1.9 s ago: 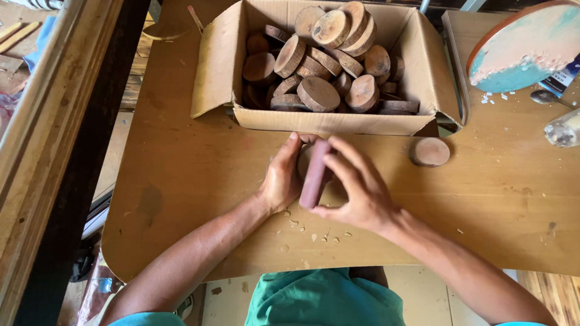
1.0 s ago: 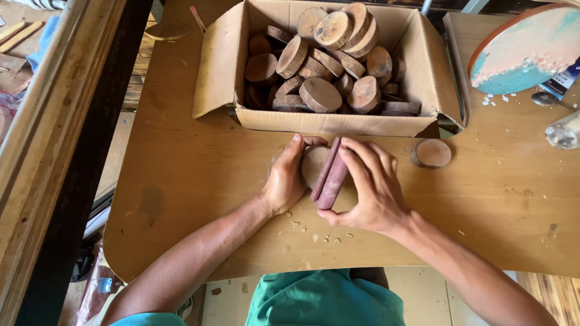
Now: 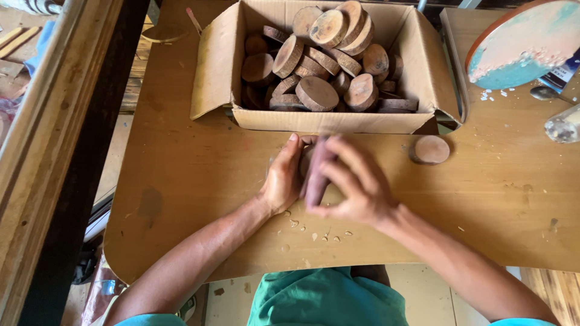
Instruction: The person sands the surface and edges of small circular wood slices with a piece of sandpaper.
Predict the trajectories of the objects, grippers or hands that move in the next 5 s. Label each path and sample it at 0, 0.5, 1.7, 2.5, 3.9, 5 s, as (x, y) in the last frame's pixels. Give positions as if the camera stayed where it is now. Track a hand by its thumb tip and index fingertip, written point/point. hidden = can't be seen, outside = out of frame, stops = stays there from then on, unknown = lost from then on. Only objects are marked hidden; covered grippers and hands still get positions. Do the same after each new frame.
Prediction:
maroon sandpaper roll: (317, 172) (338, 155) (326, 173) (313, 184) (327, 156) (311, 176)
left hand: (295, 133)/(325, 139) (292, 133)/(322, 138) (295, 137)/(321, 138) (302, 142)/(326, 141) (300, 139)/(323, 138) (300, 145)/(321, 133)
right hand: (307, 204)/(321, 165) (321, 185)/(342, 146) (315, 195)/(324, 167) (304, 212)/(311, 180) (311, 187)/(325, 147) (300, 210)/(305, 169)

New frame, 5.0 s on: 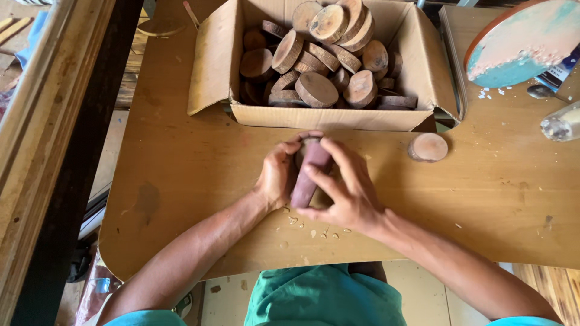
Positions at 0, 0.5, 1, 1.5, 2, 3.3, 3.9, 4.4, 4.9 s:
round wood slice: (314, 161) (311, 160) (310, 161) (313, 161) (315, 160) (323, 159) (322, 159) (327, 163) (327, 163)
maroon sandpaper roll: (310, 174) (317, 169) (321, 160) (334, 143) (338, 138) (348, 147) (349, 149) (351, 139) (340, 151)
left hand: (299, 142)/(320, 131) (298, 142)/(319, 130) (295, 142)/(317, 131) (299, 143)/(321, 132) (295, 132)/(324, 131) (333, 192)/(322, 133) (337, 191)/(323, 133) (336, 196)/(330, 141) (338, 195)/(328, 138)
right hand: (299, 208)/(304, 166) (306, 201)/(312, 162) (307, 192)/(318, 152) (313, 172)/(331, 134) (318, 166)/(339, 128) (328, 181)/(356, 132) (328, 188)/(356, 134) (330, 172)/(352, 126) (320, 185)/(340, 138)

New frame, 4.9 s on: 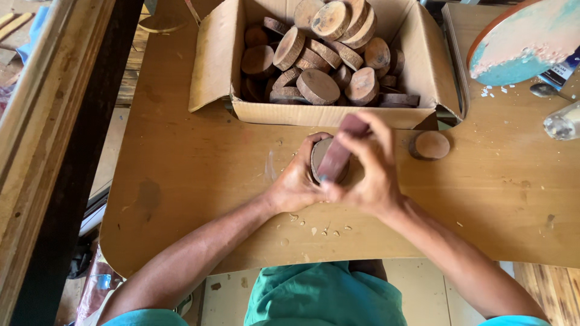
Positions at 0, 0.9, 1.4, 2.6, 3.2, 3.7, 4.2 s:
maroon sandpaper roll: (342, 149) (331, 158) (339, 154) (351, 142) (346, 155) (341, 158) (342, 148)
right hand: (321, 183)/(341, 135) (313, 196)/(327, 144) (321, 188)/(335, 143) (330, 177)/(350, 128) (325, 191)/(344, 144) (321, 194)/(339, 147) (319, 181)/(340, 137)

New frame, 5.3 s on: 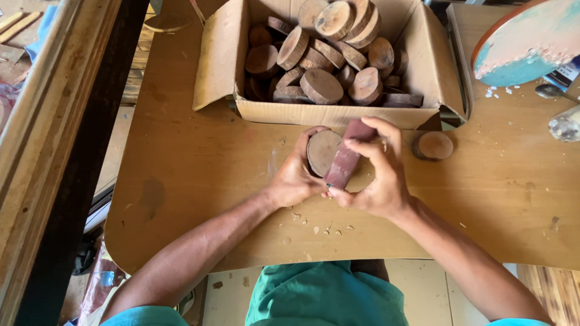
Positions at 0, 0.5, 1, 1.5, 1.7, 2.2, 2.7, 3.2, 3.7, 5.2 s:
round wood slice: (325, 154) (325, 153) (327, 156) (329, 157) (331, 161) (335, 164) (334, 164) (332, 159) (335, 166) (329, 154)
maroon sandpaper roll: (350, 154) (352, 145) (359, 137) (353, 133) (336, 156) (342, 143) (354, 131) (347, 142) (347, 131) (349, 148)
left hand: (332, 186)/(326, 125) (330, 190)/(328, 131) (331, 192)/(331, 135) (330, 190)/(333, 138) (332, 197)/(334, 136) (339, 194)/(337, 134) (335, 197)/(336, 141) (333, 196)/(333, 141) (338, 200)/(339, 143) (332, 185)/(334, 128)
right hand: (327, 191)/(348, 142) (329, 175)/(350, 133) (338, 170)/(357, 126) (329, 166)/(351, 123) (316, 193)/(333, 145) (321, 178)/(340, 129) (332, 162)/(354, 120) (323, 174)/(345, 129) (323, 162)/(347, 120) (329, 180)/(347, 137)

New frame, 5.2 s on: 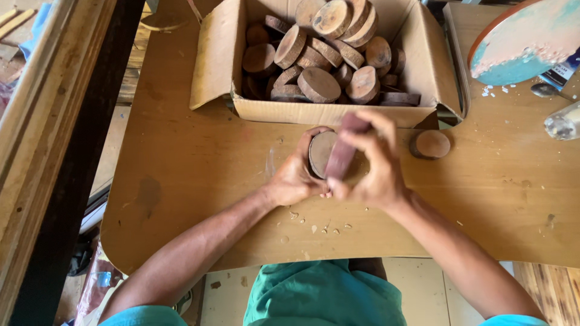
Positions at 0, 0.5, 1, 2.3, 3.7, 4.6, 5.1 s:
maroon sandpaper roll: (346, 148) (359, 138) (350, 144) (338, 153) (327, 159) (336, 153) (347, 129)
left hand: (330, 185)/(331, 127) (329, 190)/(330, 134) (329, 190)/(332, 136) (329, 188)/(327, 131) (336, 193)/(336, 132) (334, 198)/(332, 136) (332, 190)/(333, 135)
right hand: (327, 180)/(345, 136) (341, 171)/(358, 127) (332, 174)/(350, 132) (318, 182)/(334, 120) (312, 198)/(327, 139) (321, 187)/(341, 128) (331, 155)/(355, 109)

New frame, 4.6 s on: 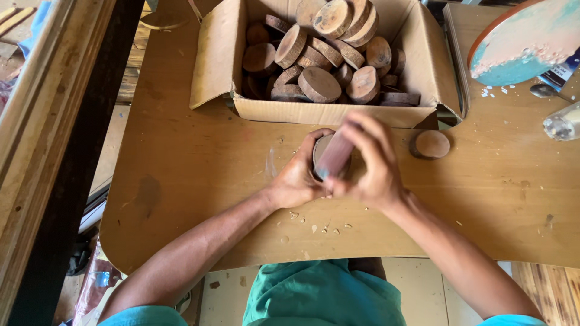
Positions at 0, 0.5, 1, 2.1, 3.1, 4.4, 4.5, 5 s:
maroon sandpaper roll: (337, 151) (349, 127) (358, 133) (336, 171) (350, 134) (351, 136) (352, 141) (347, 157)
right hand: (322, 185)/(343, 126) (332, 154)/(356, 107) (343, 162)/(368, 112) (326, 214)/(332, 153) (334, 162)/(357, 112) (333, 163)/(356, 115) (336, 173)/(358, 119) (331, 191)/(351, 137)

